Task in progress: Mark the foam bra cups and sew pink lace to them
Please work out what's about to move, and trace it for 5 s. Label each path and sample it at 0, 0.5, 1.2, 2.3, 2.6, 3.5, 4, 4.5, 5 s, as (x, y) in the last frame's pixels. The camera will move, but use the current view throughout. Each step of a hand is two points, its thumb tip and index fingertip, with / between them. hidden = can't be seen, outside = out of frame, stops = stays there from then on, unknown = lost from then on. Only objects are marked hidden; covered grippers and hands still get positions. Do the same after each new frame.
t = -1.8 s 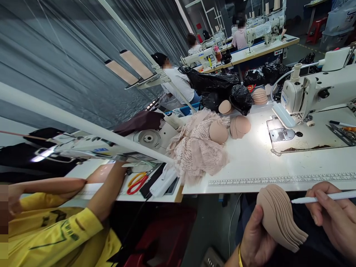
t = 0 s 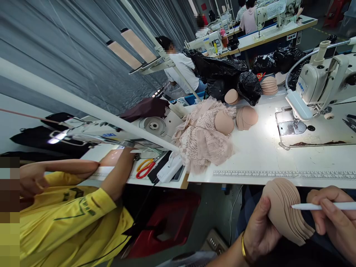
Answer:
white marking pen with pink end: (329, 206) (321, 210) (330, 193) (338, 174) (326, 175) (329, 179) (330, 181) (328, 185) (319, 188)
stack of beige foam bra cups: (286, 210) (286, 209) (284, 211) (274, 195) (275, 196) (275, 196) (275, 195) stops
left hand: (267, 198)/(285, 194) (267, 198)/(290, 195) (279, 218)/(278, 184) (264, 203)/(269, 173) (266, 204)/(270, 174) (268, 204)/(278, 183) (268, 204)/(272, 175) (269, 203)/(278, 181) (269, 203)/(279, 182)
right hand: (321, 199)/(312, 209) (315, 204)/(305, 209) (316, 198)/(306, 183) (320, 170)/(310, 175) (311, 171)/(303, 183) (315, 178)/(306, 188) (314, 181)/(305, 191) (313, 183)/(304, 194) (308, 187)/(303, 201)

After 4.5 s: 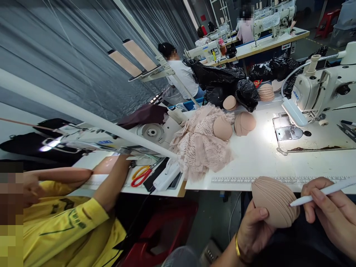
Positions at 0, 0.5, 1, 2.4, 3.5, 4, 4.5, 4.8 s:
white marking pen with pink end: (325, 191) (315, 195) (318, 198) (336, 134) stops
stack of beige foam bra cups: (275, 202) (274, 201) (274, 201) (269, 120) stops
stack of beige foam bra cups: (247, 122) (247, 122) (247, 122) (259, 164) (262, 174) (277, 171) (293, 169) (296, 163)
stack of beige foam bra cups: (239, 127) (239, 127) (239, 127) (253, 169) (253, 166) (249, 167) (247, 166) (244, 171)
left hand: (269, 211)/(278, 187) (269, 211)/(279, 188) (269, 209)/(277, 186) (262, 188)/(253, 149) (242, 172)/(240, 173) (234, 175)/(231, 178) (230, 174)/(224, 176) (224, 168)/(223, 172)
right hand: (311, 189)/(303, 201) (307, 194)/(302, 208) (309, 198)/(303, 212) (308, 158)/(301, 149) (275, 160)/(273, 162) unknown

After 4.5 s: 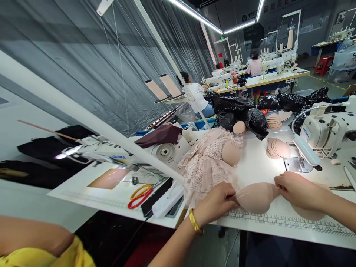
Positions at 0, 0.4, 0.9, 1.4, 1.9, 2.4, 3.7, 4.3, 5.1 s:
white marking pen with pink end: (350, 179) (350, 179) (350, 179) (350, 179) (350, 179) outside outside outside outside
stack of beige foam bra cups: (309, 208) (311, 200) (311, 203) (309, 202) (295, 231) outside outside outside outside
stack of beige foam bra cups: (257, 198) (253, 203) (255, 203) (258, 187) stops
left hand: (238, 206)/(232, 207) (232, 197)/(231, 202) (238, 207)/(256, 205) (248, 187)/(247, 168) (300, 246)/(288, 211) outside/(298, 237) outside/(296, 244) outside/(295, 242) outside/(293, 241)
right hand: (283, 189)/(287, 194) (330, 197)/(343, 207) (321, 210)/(307, 189) (312, 212)/(300, 189) (295, 256)/(293, 211) (353, 207)/(338, 202) (348, 226)/(335, 242) outside/(348, 251) (350, 242)/(340, 264)

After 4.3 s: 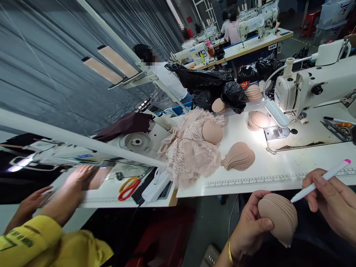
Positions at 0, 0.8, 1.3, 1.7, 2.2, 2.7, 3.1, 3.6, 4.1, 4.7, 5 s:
white marking pen with pink end: (321, 180) (312, 189) (311, 190) (302, 211) (305, 202) (303, 171) (305, 173) (303, 176) (303, 176) (302, 184) (298, 188)
stack of beige foam bra cups: (279, 217) (277, 216) (277, 216) (280, 219) (263, 190) (267, 202) (268, 201) (268, 201) (268, 200) stops
left hand: (273, 225)/(268, 195) (273, 226)/(267, 195) (273, 226)/(268, 196) (282, 242)/(270, 187) (252, 193)/(260, 176) (263, 216)/(265, 183) (265, 217)/(266, 183) (265, 217)/(265, 184) (266, 216)/(265, 184) (266, 214)/(265, 182) (265, 212)/(264, 182)
right hand: (314, 176)/(306, 192) (307, 186)/(299, 202) (305, 189)/(298, 206) (287, 214)/(279, 190) (288, 195)/(289, 181) (293, 169)/(289, 180) (295, 171)/(291, 185) (294, 175)/(291, 187) (294, 175)/(290, 188) (293, 185)/(291, 199) (292, 186)/(289, 201)

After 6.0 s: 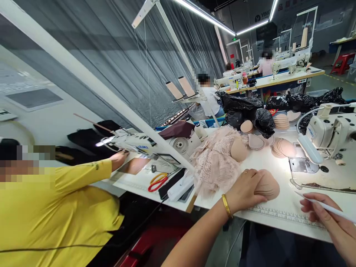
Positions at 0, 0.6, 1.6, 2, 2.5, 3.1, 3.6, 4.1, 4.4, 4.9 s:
white marking pen with pink end: (328, 208) (335, 239) (322, 236) (335, 246) outside outside (351, 248) (352, 250) (352, 253) (355, 255)
stack of beige foam bra cups: (265, 185) (302, 257) outside (313, 264) (299, 248) (299, 248) (299, 248) (299, 247) (299, 248) (290, 234)
left hand: (268, 203)/(268, 175) (286, 228)/(292, 219) (309, 266)/(312, 239) (293, 242)/(299, 223) (281, 233)/(286, 215) (284, 234)/(290, 220) (285, 236)/(294, 224) (285, 235)/(298, 223) (287, 236)/(298, 223) (284, 228)/(282, 206)
right hand: (313, 206)/(305, 198) (311, 234)/(302, 216) (309, 223)/(292, 217) (315, 233)/(303, 211) (335, 233)/(332, 247) (341, 240)/(334, 257) (327, 239)/(328, 260) (328, 238)/(326, 259) (329, 245)/(325, 262) (342, 247)/(329, 240)

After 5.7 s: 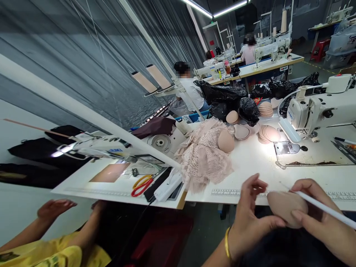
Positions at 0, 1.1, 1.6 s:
white marking pen with pink end: (323, 207) (326, 187) (321, 191)
stack of beige foam bra cups: (288, 208) (271, 203) (272, 203)
left hand: (280, 223)/(257, 177) (265, 209)/(268, 189) (267, 207)/(272, 190)
right hand: (292, 206)/(293, 191) (309, 186)/(302, 194) (305, 193)/(299, 202)

